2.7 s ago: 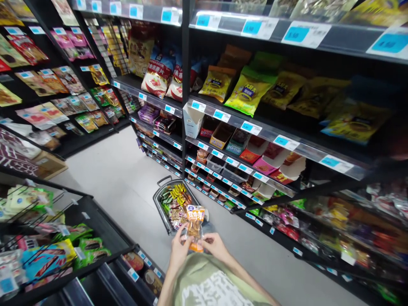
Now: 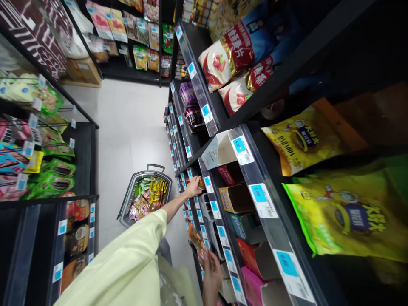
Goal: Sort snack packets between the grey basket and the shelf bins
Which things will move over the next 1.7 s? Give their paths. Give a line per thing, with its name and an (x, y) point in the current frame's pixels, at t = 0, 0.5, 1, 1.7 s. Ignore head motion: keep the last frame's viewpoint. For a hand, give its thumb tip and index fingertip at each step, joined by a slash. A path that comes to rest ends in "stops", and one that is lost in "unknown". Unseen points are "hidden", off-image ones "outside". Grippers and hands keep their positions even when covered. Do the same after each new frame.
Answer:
orange and clear snack packet: (196, 241) (201, 208) (197, 188) (196, 186)
left hand: (201, 191)/(202, 180) (194, 196)/(195, 184) (192, 197)/(191, 182) (192, 195)/(191, 180)
right hand: (207, 254)/(207, 250) (206, 220)/(207, 219) (199, 194)/(200, 192) (193, 190)/(196, 187)

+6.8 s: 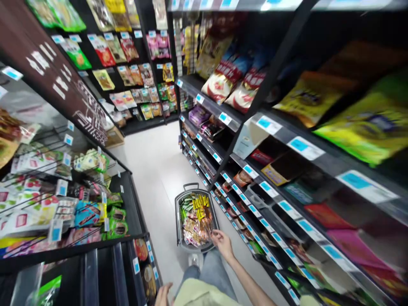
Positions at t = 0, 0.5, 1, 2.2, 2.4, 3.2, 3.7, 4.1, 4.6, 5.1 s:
orange and clear snack packet: (208, 232) (199, 289) (203, 303) outside outside outside outside outside outside outside
right hand: (212, 236)/(213, 234) (208, 289)/(208, 277) outside outside outside outside outside outside outside outside

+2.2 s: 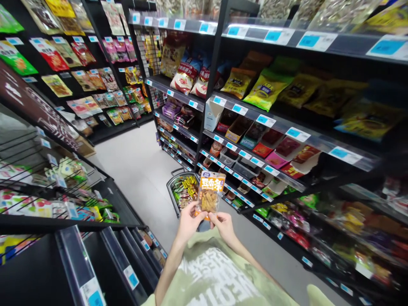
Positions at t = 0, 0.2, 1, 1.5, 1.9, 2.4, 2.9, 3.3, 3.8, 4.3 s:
right hand: (210, 213)/(211, 229) (211, 211)/(211, 226) (214, 213)/(215, 223) (216, 214)/(217, 224) (216, 213)/(216, 220) (216, 213)/(215, 219) (211, 216)/(213, 225) (210, 216)/(216, 225) (211, 215)/(217, 224) (210, 217)/(214, 226)

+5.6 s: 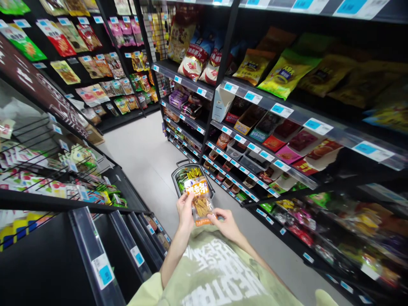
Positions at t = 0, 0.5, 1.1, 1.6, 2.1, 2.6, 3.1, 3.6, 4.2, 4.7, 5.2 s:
orange and clear snack packet: (200, 201) (201, 199) (205, 199) (205, 198) (206, 200) (207, 201) stops
left hand: (194, 192)/(194, 192) (196, 191)/(196, 191) (198, 192)/(198, 193) (199, 192)/(199, 193) (200, 193)/(200, 192) (202, 194)/(202, 194) (206, 195)/(204, 195) (204, 195)/(203, 193) (207, 196)/(205, 195) (206, 195)/(205, 193) (201, 193)/(201, 191)
right hand: (209, 215)/(211, 221) (206, 219)/(207, 219) (208, 216)/(210, 227) (209, 214)/(210, 224) (210, 215)/(214, 230) (212, 215)/(216, 231) (214, 217)/(218, 232) (212, 215)/(216, 226) (214, 217)/(218, 230) (215, 215)/(218, 226) (225, 208)/(221, 221)

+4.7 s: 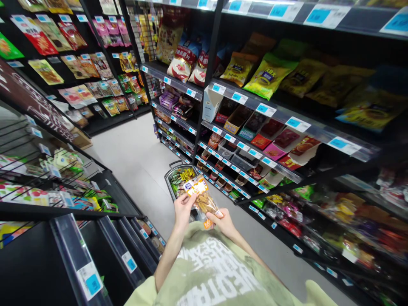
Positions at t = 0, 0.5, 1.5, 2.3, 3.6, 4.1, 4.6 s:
right hand: (206, 213)/(210, 224) (216, 206)/(213, 219) (215, 206)/(218, 220) (214, 205)/(218, 218) (215, 204)/(216, 217) (211, 207)/(212, 218) (208, 212)/(211, 221)

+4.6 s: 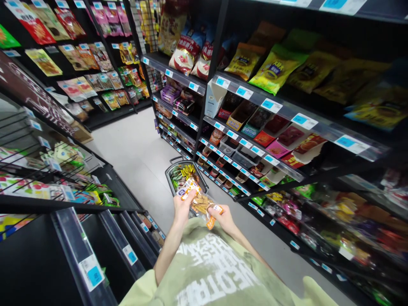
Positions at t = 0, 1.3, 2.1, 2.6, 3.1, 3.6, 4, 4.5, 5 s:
orange and clear snack packet: (198, 201) (199, 192) (194, 192) (194, 193) (201, 192) (203, 193) (203, 192) (210, 187) (199, 189)
left hand: (196, 190)/(194, 191) (198, 190)/(201, 187) (188, 186)/(193, 183) (189, 186)/(193, 185) (194, 188)/(197, 187) (197, 189)/(199, 186) (198, 190)/(200, 187) (203, 193)/(201, 188) (196, 191)/(210, 190)
right hand: (208, 208)/(212, 217) (210, 209)/(201, 207) (213, 206)/(208, 200) (213, 206)/(208, 199) (220, 193)/(214, 196) (217, 194)/(216, 200) (218, 194)/(217, 200) (224, 194)/(222, 197) (204, 208)/(198, 207)

